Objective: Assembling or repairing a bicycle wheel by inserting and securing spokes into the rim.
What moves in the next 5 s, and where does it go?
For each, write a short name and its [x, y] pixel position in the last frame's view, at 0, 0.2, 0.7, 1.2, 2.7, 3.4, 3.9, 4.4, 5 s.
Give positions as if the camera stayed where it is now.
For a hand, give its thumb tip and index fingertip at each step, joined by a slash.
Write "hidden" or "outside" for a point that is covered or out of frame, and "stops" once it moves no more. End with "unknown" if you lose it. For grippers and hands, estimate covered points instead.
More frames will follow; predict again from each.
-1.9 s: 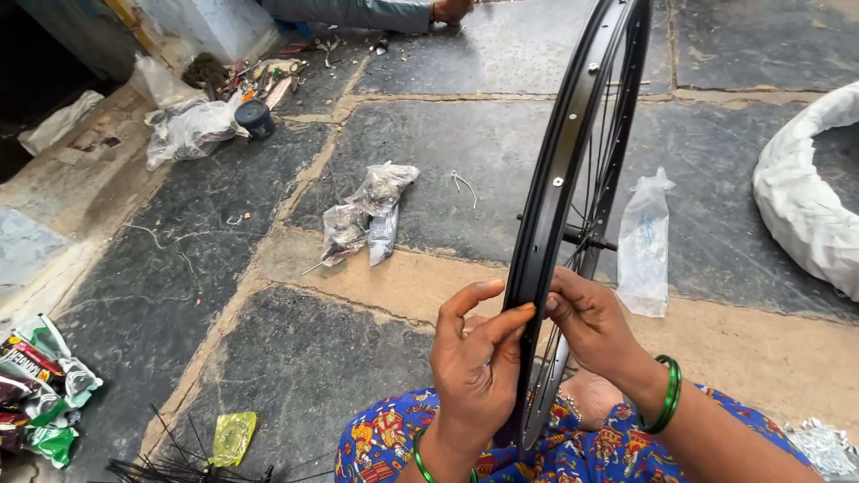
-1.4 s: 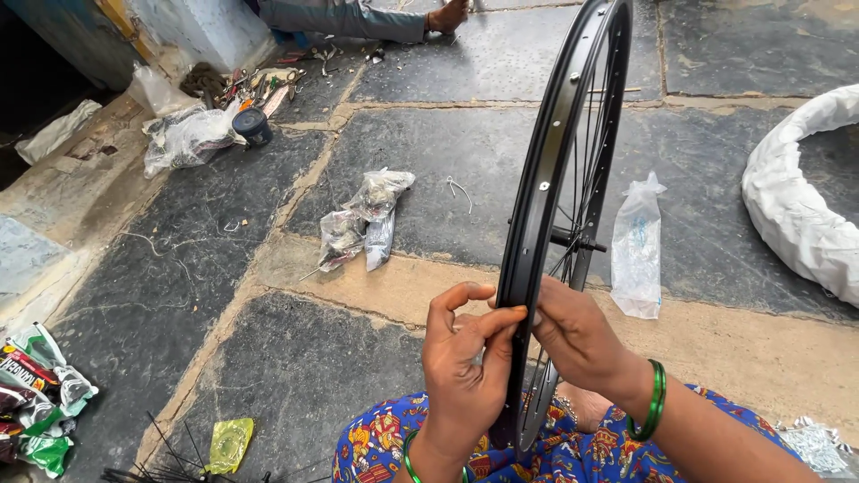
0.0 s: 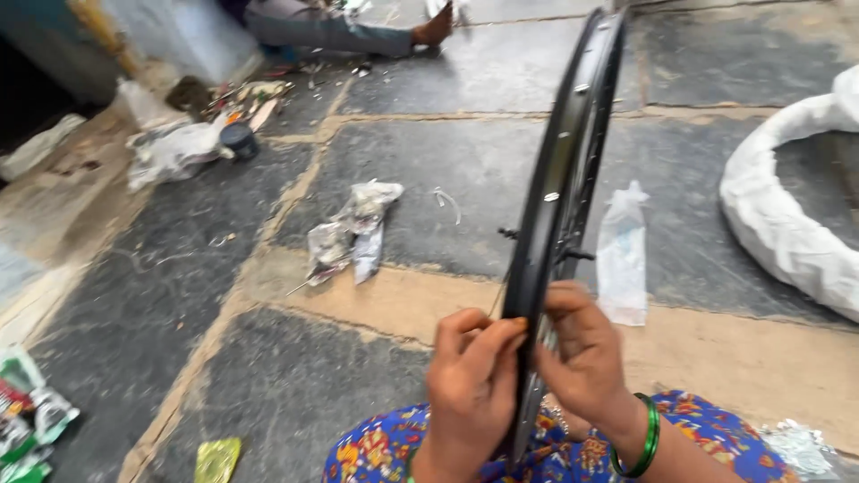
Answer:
black spoked bicycle wheel: [553, 239] [559, 243] [572, 238] [555, 242] [549, 245] [524, 252] [499, 252] [530, 244] [566, 292]
left hand: [516, 339]/[515, 322] [507, 345]/[510, 326] [481, 366]/[506, 361] [504, 422]/[512, 386] [514, 385]/[527, 358] [508, 390]/[519, 360] [361, 432]/[373, 420] [448, 446]/[466, 420] [548, 407]/[558, 370]
right hand: [540, 333]/[545, 309] [530, 329]/[511, 314] [523, 323]/[552, 333] [530, 330]/[513, 307] [535, 258]/[543, 254] [688, 241]/[693, 230] [763, 406]/[769, 409] [751, 440]/[763, 447] [618, 470]/[585, 451]

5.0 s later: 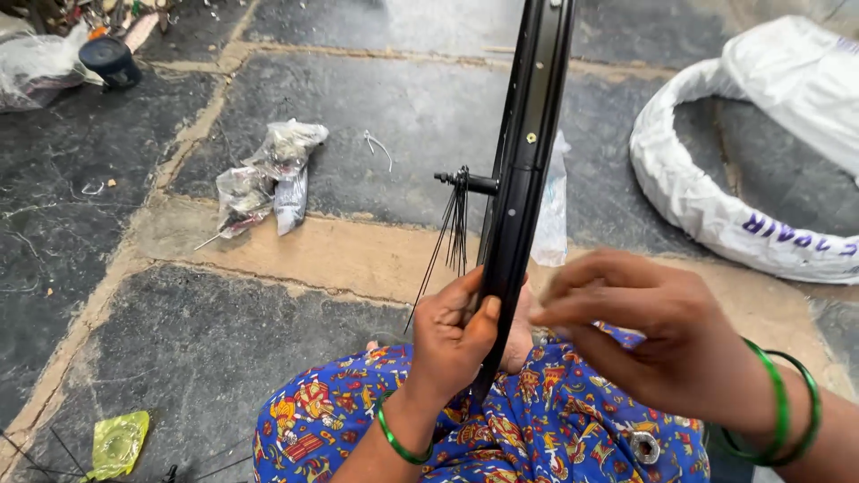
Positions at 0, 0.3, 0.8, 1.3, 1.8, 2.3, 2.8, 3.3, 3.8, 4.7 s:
black spoked bicycle wheel: [517, 188] [500, 199] [485, 204] [486, 199] [502, 199] [506, 185] [518, 177] [511, 174] [517, 174] [518, 177]
left hand: [495, 301]/[504, 267] [494, 305]/[507, 272] [493, 307]/[507, 282] [485, 304]/[487, 278] [496, 315]/[486, 279] [480, 297]/[450, 262] [474, 297]/[475, 280] [473, 299]/[476, 278] [480, 304]/[472, 287] [475, 311]/[476, 292]
right hand: [568, 337]/[542, 320] [525, 304]/[476, 270] [508, 309]/[447, 266] [455, 319]/[437, 284] [470, 313]/[473, 288] [499, 272]/[486, 248] [485, 287]/[493, 273] [487, 281]/[474, 266] [483, 283]/[501, 279] [481, 280]/[497, 256]

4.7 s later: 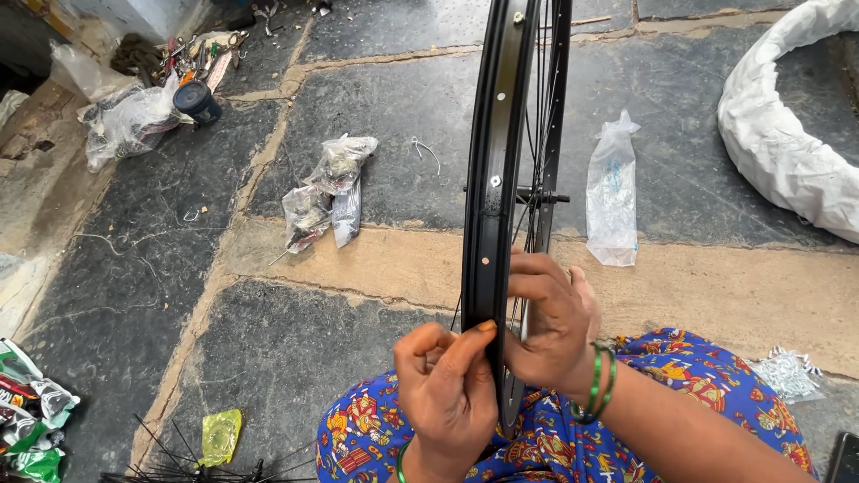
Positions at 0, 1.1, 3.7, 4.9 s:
black spoked bicycle wheel: [513, 199] [504, 202] [478, 184] [500, 175]
left hand: [482, 344]/[476, 328] [457, 351]/[452, 333] [402, 212]/[357, 152] [384, 215]/[398, 186]
right hand: [483, 314]/[494, 289] [481, 323]/[478, 318] [542, 46]/[552, 57] [534, 185]/[540, 156]

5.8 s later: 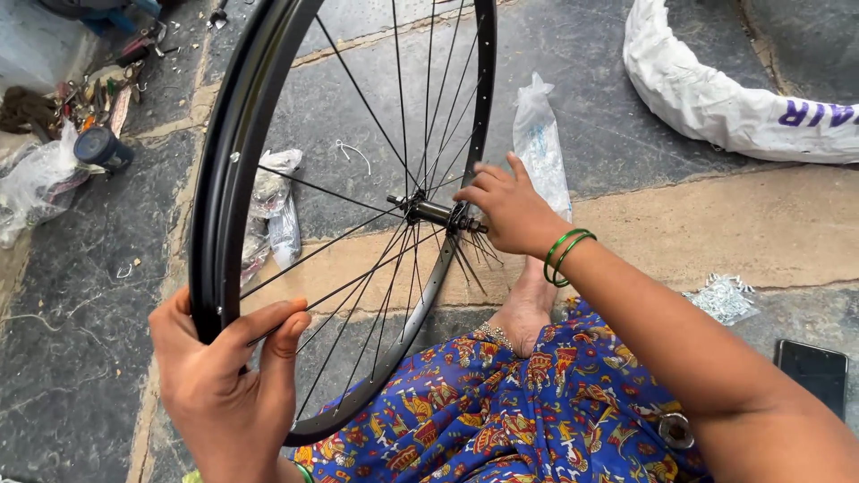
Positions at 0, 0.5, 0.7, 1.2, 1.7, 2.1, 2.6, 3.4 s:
black spoked bicycle wheel: [389, 208] [387, 207] [386, 207] [390, 206] [390, 208] [384, 216] [376, 227] [379, 222]
thin black spoke: hidden [544, 208] [541, 207] [533, 154] [498, 141] [464, 128] [410, 108] [426, 125]
left hand: [314, 317]/[286, 301] [310, 317]/[283, 305] [310, 319]/[282, 305] [309, 320]/[282, 304] [315, 323]/[286, 306] [314, 336]/[275, 306] [256, 318]/[252, 280] [251, 325]/[231, 287]
right hand: [488, 220]/[461, 198] [478, 216]/[473, 209] [478, 218]/[468, 210] [495, 198]/[481, 192] [406, 264]/[421, 188] [415, 222]/[403, 206] [448, 137]/[434, 152] [464, 179]/[435, 192]

